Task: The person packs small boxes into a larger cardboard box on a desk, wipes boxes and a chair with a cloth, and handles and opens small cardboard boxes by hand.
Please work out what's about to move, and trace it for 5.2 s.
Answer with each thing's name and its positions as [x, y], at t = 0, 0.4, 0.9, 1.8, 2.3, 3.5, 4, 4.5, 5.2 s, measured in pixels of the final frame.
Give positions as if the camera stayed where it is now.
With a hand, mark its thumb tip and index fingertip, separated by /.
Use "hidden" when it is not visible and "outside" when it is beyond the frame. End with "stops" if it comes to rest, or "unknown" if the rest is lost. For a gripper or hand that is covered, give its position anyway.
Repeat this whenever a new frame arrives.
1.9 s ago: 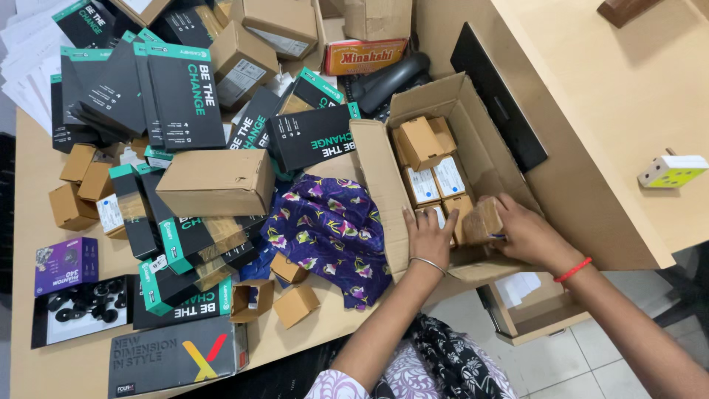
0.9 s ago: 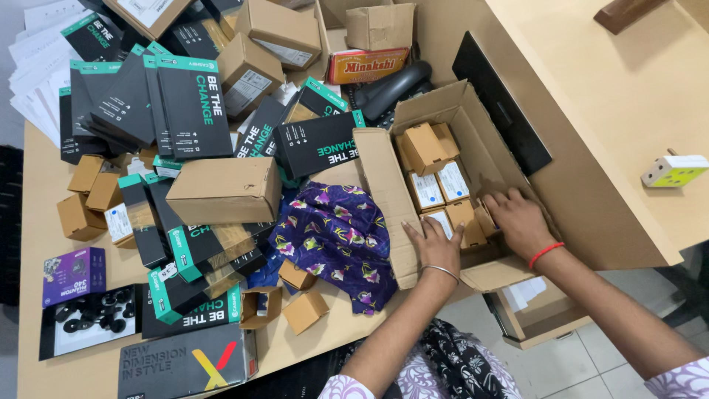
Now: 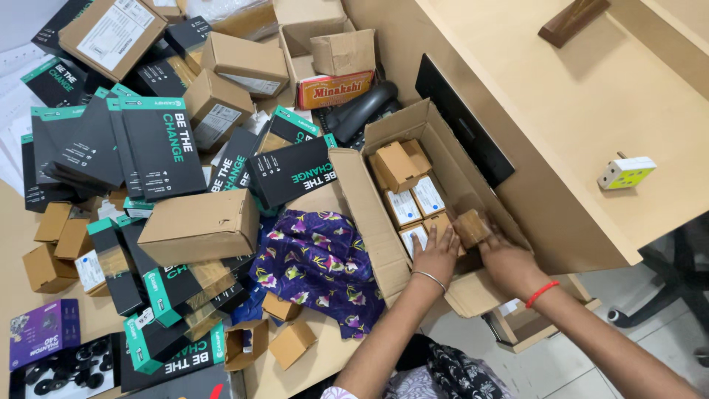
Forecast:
purple floral cloth: [318, 269] [318, 269] [318, 269] [318, 269] [329, 270] [271, 370] outside outside [191, 326]
small tape-wrapped brown box: [471, 228] [472, 239] [465, 218] [472, 225] [481, 247] [481, 247] [481, 247] hidden hidden
left hand: [446, 260]/[457, 234] [458, 262]/[454, 237] [457, 261]/[451, 232] [457, 266]/[466, 228] [357, 320]/[330, 283] outside/[218, 385] outside outside [109, 370]/[103, 353]
right hand: [494, 258]/[486, 242] [497, 271]/[482, 244] [492, 254]/[479, 232] [483, 266]/[476, 227] [356, 283]/[338, 255] outside outside outside [148, 348]/[142, 328]

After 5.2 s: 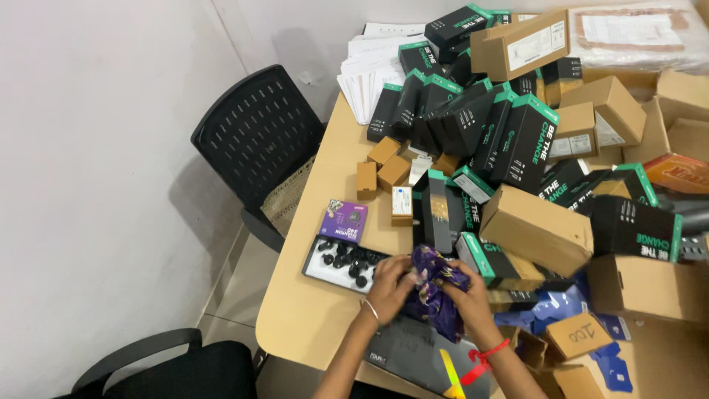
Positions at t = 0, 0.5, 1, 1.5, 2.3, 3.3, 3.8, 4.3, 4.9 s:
purple floral cloth: [436, 288] [436, 275] [448, 259] [435, 279] [439, 321] [461, 291] [426, 349] [412, 333] [449, 297]
small brown box with white label: [402, 205] [402, 206] [393, 218] [421, 254] [417, 335] [408, 354] [377, 329] [386, 336] [398, 344]
left hand: [414, 280]/[412, 265] [414, 213]/[389, 190] [382, 210]/[389, 209] [404, 257]/[412, 248] [419, 318]/[413, 294] [389, 337]/[399, 304] [349, 317]/[373, 299] [387, 317]/[396, 296] [367, 326]/[388, 301]
right hand: [439, 284]/[442, 266] [448, 263]/[453, 252] [458, 253]/[465, 240] [419, 311]/[419, 267] [433, 297]/[445, 293] [473, 287]/[474, 284] [437, 338]/[435, 323] [414, 353]/[425, 320] [464, 289]/[460, 282]

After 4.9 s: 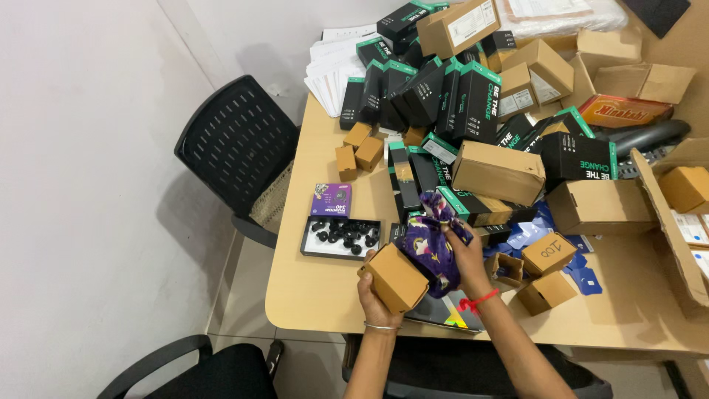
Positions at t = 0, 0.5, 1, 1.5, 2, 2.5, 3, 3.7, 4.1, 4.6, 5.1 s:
purple floral cloth: [434, 242] [388, 290] [440, 285] stops
small brown box with white label: [395, 277] [420, 279] [384, 296] [389, 303] [529, 324] outside outside outside [695, 176] [698, 183] outside
small plain brown box: [687, 188] [687, 188] [687, 188] [687, 188] [687, 188] [687, 188] [687, 188] [683, 168] [669, 173] [683, 170] [683, 173]
left hand: [367, 270]/[381, 249] [451, 294]/[404, 266] [382, 287]/[359, 276] [365, 289]/[376, 270] [499, 305]/[493, 285] outside/[695, 303] outside [685, 201]/[688, 172] [671, 199]/[674, 172] [689, 199]/[693, 170] outside
right hand: [444, 227]/[440, 224] [445, 277]/[424, 274] [443, 282]/[450, 280] [432, 301]/[440, 259] [529, 342]/[539, 281] outside outside outside [689, 194]/[706, 169] [693, 196]/outside [700, 207]/[697, 181]

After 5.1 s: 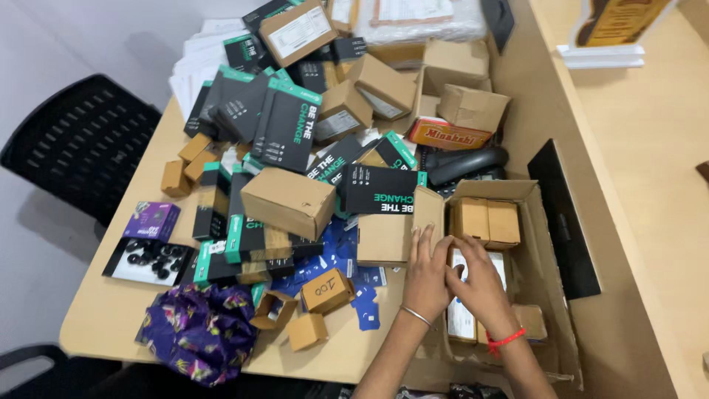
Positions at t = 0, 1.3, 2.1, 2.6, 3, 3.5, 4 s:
purple floral cloth: [202, 330] [223, 314] [301, 266] [222, 296] [164, 317] [170, 322] [195, 303]
left hand: [456, 264]/[448, 234] [234, 321]/[224, 297] [299, 287]/[281, 251] [210, 292]/[231, 268] [167, 304]/[175, 291] [196, 336]/[172, 294] [144, 275]/[159, 259]
right hand: [448, 268]/[456, 238] [278, 354]/[279, 330] [328, 255]/[327, 238] [259, 288]/[272, 270] [206, 322]/[216, 296] [208, 314]/[216, 296] [226, 293]/[232, 284]

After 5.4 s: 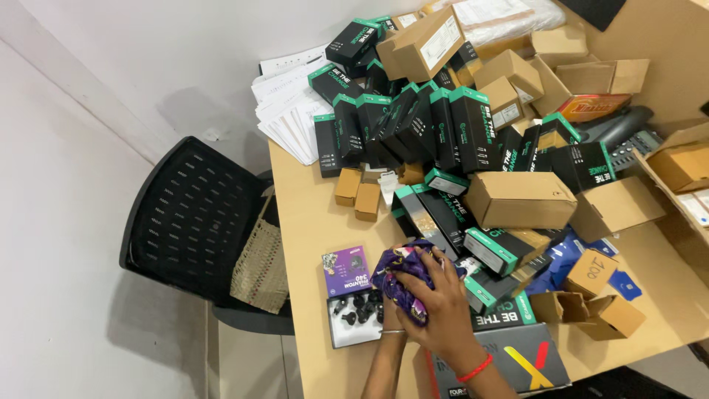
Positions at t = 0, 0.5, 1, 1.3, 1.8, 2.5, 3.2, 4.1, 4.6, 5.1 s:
purple floral cloth: [410, 277] [530, 312] outside outside outside [578, 369] [593, 348] outside outside [672, 346]
small brown labelled box marked 100: hidden [505, 371] [511, 383] outside outside outside outside [681, 364] outside [631, 369]
left hand: [400, 266]/[398, 249] [491, 347]/[490, 308] [491, 385]/[511, 354] outside outside/[560, 382] outside/[496, 373] outside/[540, 342] [672, 359]/[657, 332] outside/[666, 301] [637, 347]/[620, 327]
right hand: [401, 307]/[399, 273] [535, 304]/[529, 300] outside outside outside [589, 377]/[576, 352] [621, 336]/[603, 323] outside outside [685, 336]/[686, 311]

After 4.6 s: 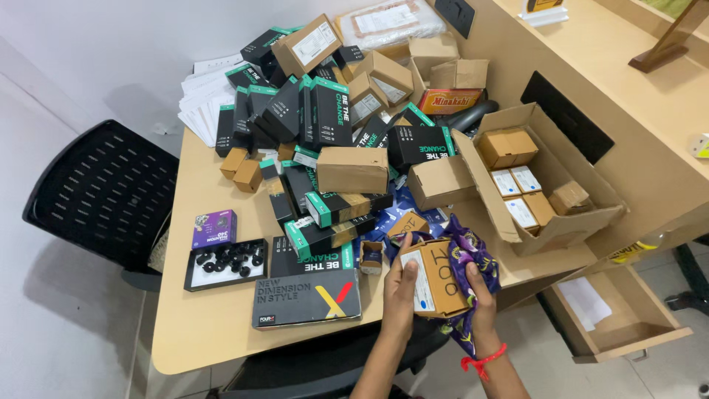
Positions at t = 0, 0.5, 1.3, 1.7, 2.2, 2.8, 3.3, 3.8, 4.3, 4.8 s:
purple floral cloth: [471, 277] [419, 273] [452, 233] [442, 243] [442, 243] [442, 243] [442, 243] [451, 247] [408, 223] [433, 194]
small brown labelled box marked 100: [434, 278] [397, 295] [426, 244] [474, 191] [512, 174] [499, 177] [512, 178] stops
left hand: [409, 260]/[408, 235] [393, 274]/[404, 266] [413, 228]/[419, 230] [466, 178]/[457, 173] [511, 202]/[498, 185] [504, 205]/[491, 184] [484, 193]/[482, 180] [391, 242]/[388, 237] [387, 230]/[385, 222] [367, 226]/[367, 216]
right hand: [470, 266]/[457, 254] [402, 255]/[411, 238] [437, 235]/[444, 203] [489, 189]/[487, 165] [513, 182]/[521, 150] [503, 188]/[507, 169] [489, 182]/[489, 167] [452, 258]/[431, 239] [420, 233]/[414, 216] [455, 196]/[459, 192]

